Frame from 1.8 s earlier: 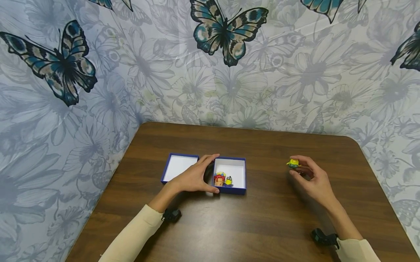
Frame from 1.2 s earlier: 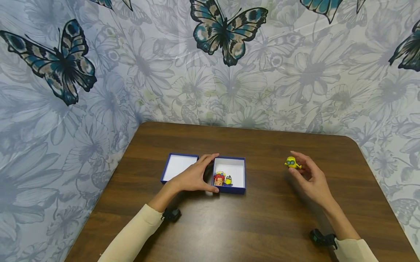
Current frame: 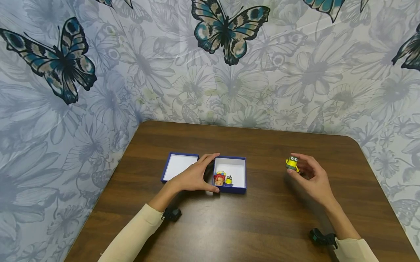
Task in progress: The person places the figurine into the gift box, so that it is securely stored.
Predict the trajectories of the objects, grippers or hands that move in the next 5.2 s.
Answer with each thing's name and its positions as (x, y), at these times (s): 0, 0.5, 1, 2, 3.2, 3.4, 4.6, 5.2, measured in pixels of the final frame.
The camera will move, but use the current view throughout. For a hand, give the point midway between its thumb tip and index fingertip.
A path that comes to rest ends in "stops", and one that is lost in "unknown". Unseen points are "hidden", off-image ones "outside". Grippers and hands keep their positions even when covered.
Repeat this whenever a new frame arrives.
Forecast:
yellow two-eyed minion figurine: (292, 164) (290, 165) (278, 165) (248, 164) (235, 173) (236, 174) (237, 181) (237, 182)
right hand: (285, 164) (284, 165) (272, 165) (241, 164) (228, 173) (229, 174) (231, 180) (243, 166)

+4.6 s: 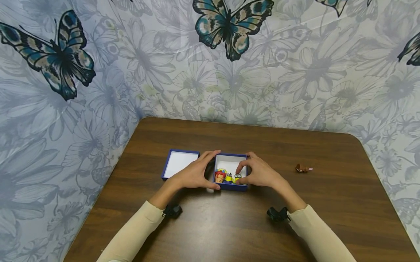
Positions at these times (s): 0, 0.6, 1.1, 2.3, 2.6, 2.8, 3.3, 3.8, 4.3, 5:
small brown figurine: (303, 169) (303, 169) (303, 169) (304, 169) (304, 170) (304, 169) (307, 168) (313, 165) (313, 161) (313, 161)
right hand: (232, 178) (244, 164) (276, 163) (298, 169) (298, 170) (298, 170) (299, 167) (303, 162) stops

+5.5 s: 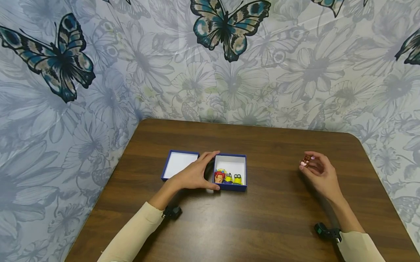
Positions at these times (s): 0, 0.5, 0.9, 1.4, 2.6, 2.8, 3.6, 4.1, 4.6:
small brown figurine: (306, 160) (303, 160) (301, 159) (299, 159) (280, 159) (276, 159) (256, 157) (243, 159) (234, 163)
right hand: (298, 161) (295, 161) (294, 160) (292, 161) (274, 161) (270, 160) (250, 159) (238, 161) (227, 164)

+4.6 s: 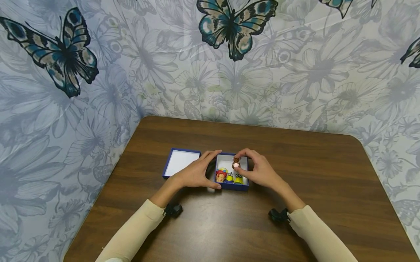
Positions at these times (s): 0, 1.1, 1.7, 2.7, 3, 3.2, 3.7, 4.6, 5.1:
left hand: (217, 168) (217, 168) (217, 168) (212, 168) (197, 164) (184, 162) (168, 163) (168, 164) (170, 161)
right hand: (229, 164) (229, 167) (229, 167) (233, 162) (225, 157) (211, 157) (189, 163) (187, 163) (191, 159)

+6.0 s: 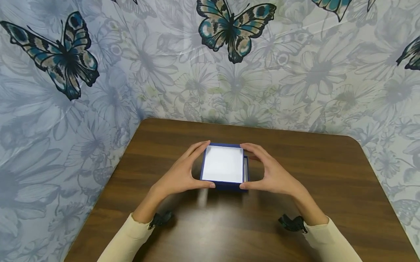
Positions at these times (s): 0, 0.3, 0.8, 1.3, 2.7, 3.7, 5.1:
blue gift box lid with white interior: (222, 164) (233, 166) (237, 171) (240, 171) (239, 158) (237, 160) (233, 168)
left hand: (207, 164) (213, 168) (215, 166) (216, 164) (211, 158) (215, 163) (214, 169)
right hand: (235, 165) (246, 169) (251, 174) (251, 170) (255, 161) (248, 166) (240, 171)

